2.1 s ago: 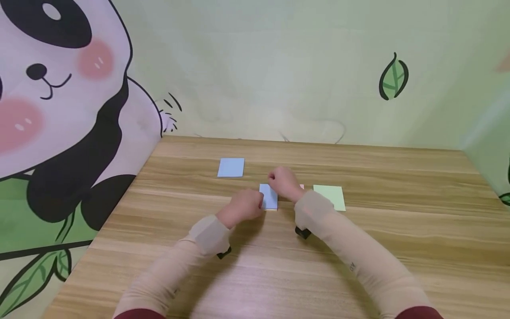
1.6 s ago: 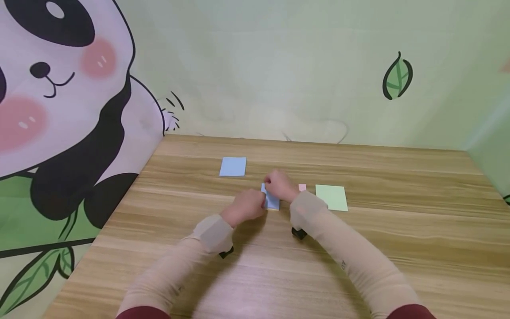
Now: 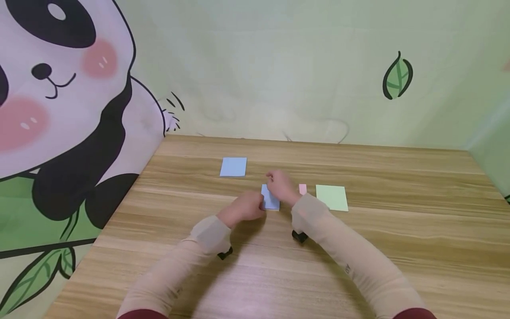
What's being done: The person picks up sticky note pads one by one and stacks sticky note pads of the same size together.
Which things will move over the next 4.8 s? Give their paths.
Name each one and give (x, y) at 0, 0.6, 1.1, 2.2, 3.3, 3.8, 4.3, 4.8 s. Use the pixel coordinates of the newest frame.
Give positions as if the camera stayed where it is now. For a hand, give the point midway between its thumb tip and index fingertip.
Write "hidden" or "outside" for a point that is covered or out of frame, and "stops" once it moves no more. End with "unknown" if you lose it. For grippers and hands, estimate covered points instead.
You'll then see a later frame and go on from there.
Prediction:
left hand: (257, 207) (251, 197) (246, 185) (244, 175) (243, 182) (243, 186) (244, 172) (250, 178)
right hand: (263, 175) (268, 173) (268, 177) (265, 186) (264, 189) stops

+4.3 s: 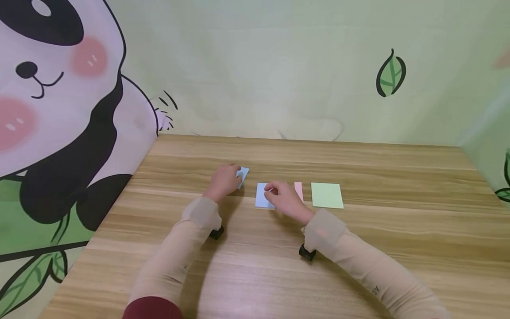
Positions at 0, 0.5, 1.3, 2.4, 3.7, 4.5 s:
left hand: (239, 172) (246, 177) (246, 178) (243, 184) (218, 181) (217, 183)
right hand: (261, 189) (262, 190) (261, 191) (260, 189) (240, 170) (239, 173)

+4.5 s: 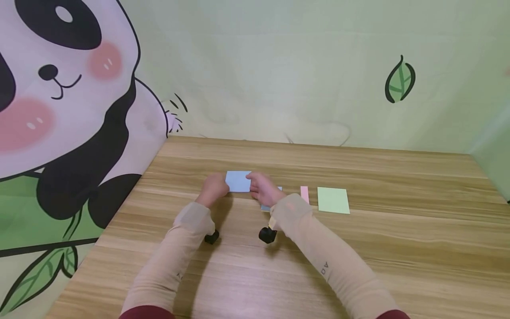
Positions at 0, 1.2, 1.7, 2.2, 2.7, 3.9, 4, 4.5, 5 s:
square blue sticky note pad: (238, 182) (239, 193) (238, 197) (238, 197) (237, 201) stops
left hand: (223, 185) (222, 194) (220, 193) (222, 190) (223, 193) (239, 195) (239, 195) (243, 201) (243, 202)
right hand: (245, 175) (245, 186) (243, 188) (244, 186) (241, 193) (280, 207) (282, 208) (284, 211) (284, 214)

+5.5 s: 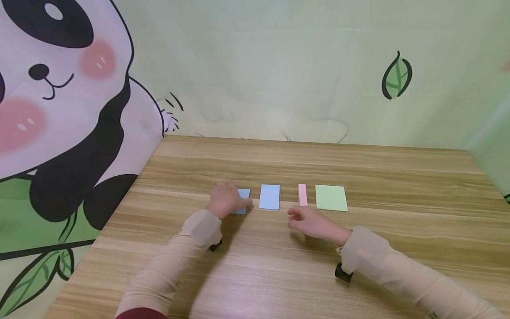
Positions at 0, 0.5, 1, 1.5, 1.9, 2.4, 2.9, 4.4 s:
square blue sticky note pad: (235, 201) (234, 201) (235, 200) (244, 201) (253, 202) (269, 205) (285, 207) (320, 206)
left hand: (239, 194) (238, 193) (238, 192) (246, 192) (253, 192) (270, 195) (286, 195) (319, 195)
right hand: (282, 213) (283, 214) (283, 214) (285, 215) (289, 216) (296, 221) (301, 218) (331, 205)

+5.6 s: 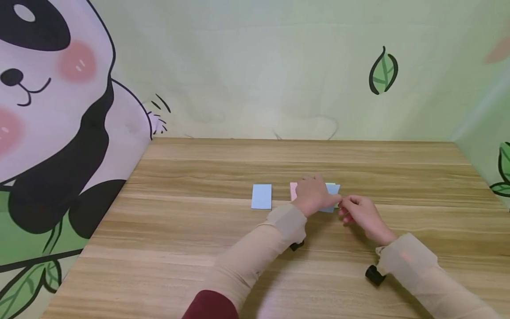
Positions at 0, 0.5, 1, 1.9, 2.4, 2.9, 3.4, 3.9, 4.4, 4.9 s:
left hand: (319, 189) (322, 190) (323, 192) (308, 195) (309, 191) (309, 192) (310, 197) stops

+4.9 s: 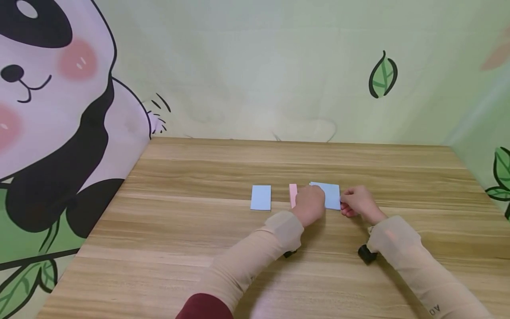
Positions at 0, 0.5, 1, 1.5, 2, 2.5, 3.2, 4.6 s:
left hand: (309, 201) (309, 201) (310, 201) (310, 206) (322, 222) (318, 222) (319, 221) (307, 181)
right hand: (331, 197) (331, 196) (330, 196) (330, 185) (313, 178) (311, 182) (309, 183) (328, 179)

